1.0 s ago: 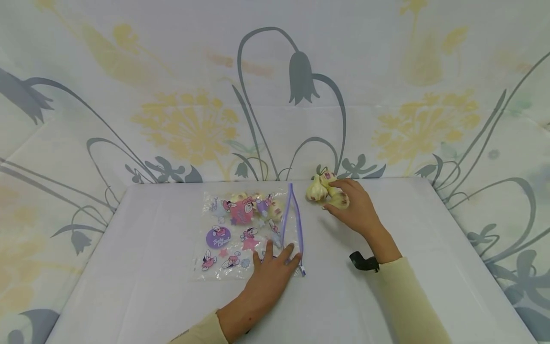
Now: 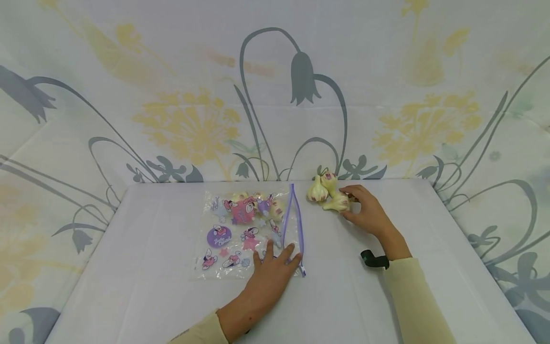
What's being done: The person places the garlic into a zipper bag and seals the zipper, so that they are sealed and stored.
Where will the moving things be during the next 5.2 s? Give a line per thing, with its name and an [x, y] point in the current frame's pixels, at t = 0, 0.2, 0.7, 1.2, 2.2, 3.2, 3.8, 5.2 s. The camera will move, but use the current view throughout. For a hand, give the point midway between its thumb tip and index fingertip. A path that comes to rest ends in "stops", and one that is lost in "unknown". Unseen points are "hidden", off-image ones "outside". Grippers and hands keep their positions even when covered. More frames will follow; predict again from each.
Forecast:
pale garlic bulb: [339, 202] [339, 202] [336, 202] [326, 205] [306, 216] [292, 216] [282, 214] [276, 211]
right hand: [343, 201] [344, 202] [341, 202] [330, 205] [308, 214] [297, 217] [293, 214] [289, 213]

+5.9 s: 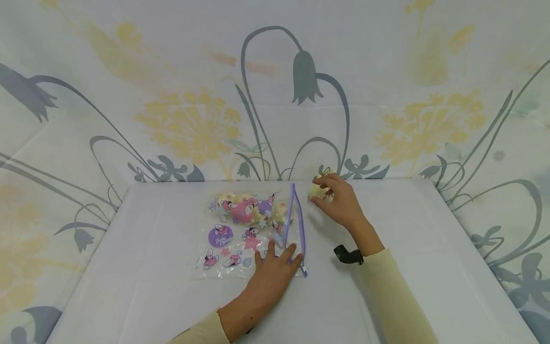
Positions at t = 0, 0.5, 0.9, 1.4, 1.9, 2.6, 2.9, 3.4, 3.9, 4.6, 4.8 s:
pale garlic bulb: [316, 192] [318, 191] [315, 193] [312, 194] [312, 195] [308, 210] [304, 216] [298, 222] [294, 221] [281, 217] [278, 217]
right hand: [314, 191] [319, 186] [316, 191] [314, 195] [313, 196] [308, 211] [306, 214] [302, 220] [299, 222] [293, 222] [289, 221]

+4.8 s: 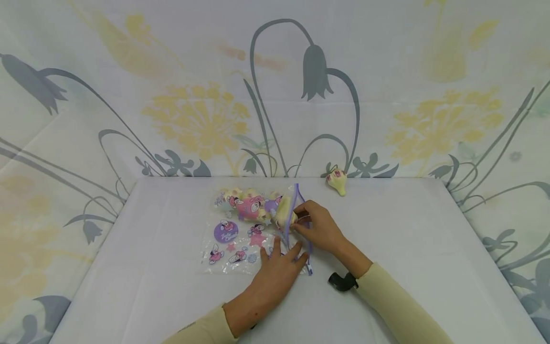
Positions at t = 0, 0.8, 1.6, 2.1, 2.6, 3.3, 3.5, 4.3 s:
pale garlic bulb: [284, 214] [278, 211] [272, 216] stops
right hand: [295, 219] [288, 221] [291, 220] [288, 218] [291, 218] [310, 199] [317, 192] [335, 180]

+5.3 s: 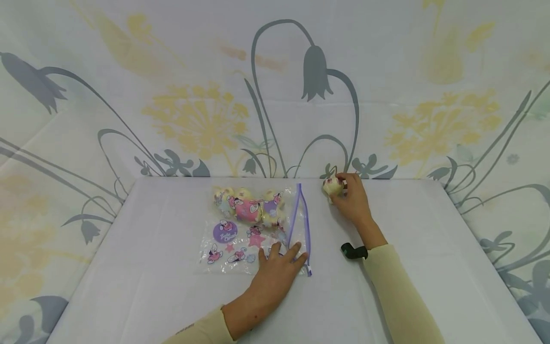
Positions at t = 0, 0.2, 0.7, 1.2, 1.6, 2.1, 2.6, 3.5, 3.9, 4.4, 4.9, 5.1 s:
pale garlic bulb: [333, 186] [330, 187] [328, 188] [328, 192] [321, 200] [310, 210] [306, 218] [295, 222] [290, 221] [278, 216] [270, 213] [269, 212]
right hand: [336, 185] [335, 187] [333, 188] [332, 191] [324, 201] [315, 210] [310, 217] [299, 222] [297, 220] [288, 216] [282, 213] [283, 212]

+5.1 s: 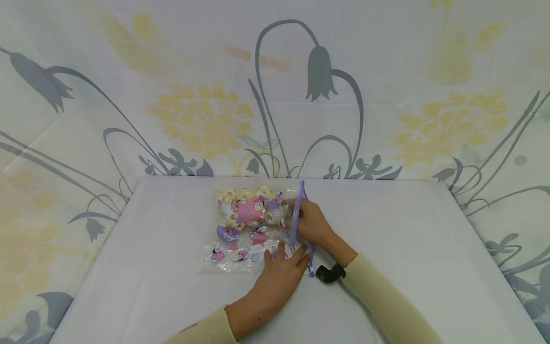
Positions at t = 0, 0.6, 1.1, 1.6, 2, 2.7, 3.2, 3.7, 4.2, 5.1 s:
left hand: [304, 261] [304, 262] [303, 261] [303, 259] [304, 260] [299, 266] [303, 281] [305, 276] [304, 274] [322, 284]
right hand: [286, 212] [296, 218] [303, 222] [310, 229] [317, 238] [322, 249] [319, 258] [322, 254] [317, 258] [312, 257]

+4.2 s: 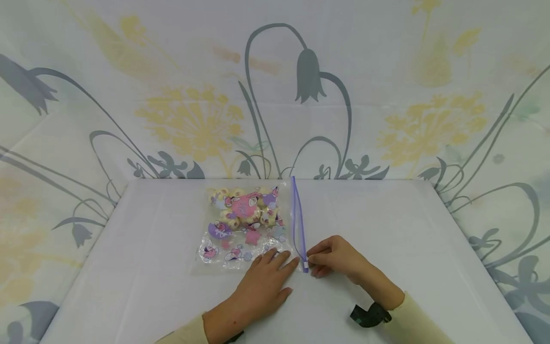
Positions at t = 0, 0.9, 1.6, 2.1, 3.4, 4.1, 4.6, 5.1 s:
left hand: [298, 273] [315, 282] [298, 253] [304, 261] [304, 265] [304, 261] [304, 264] [302, 259]
right hand: [309, 257] [305, 256] [303, 258] [301, 263] [304, 242] [307, 222] [309, 206] [308, 195]

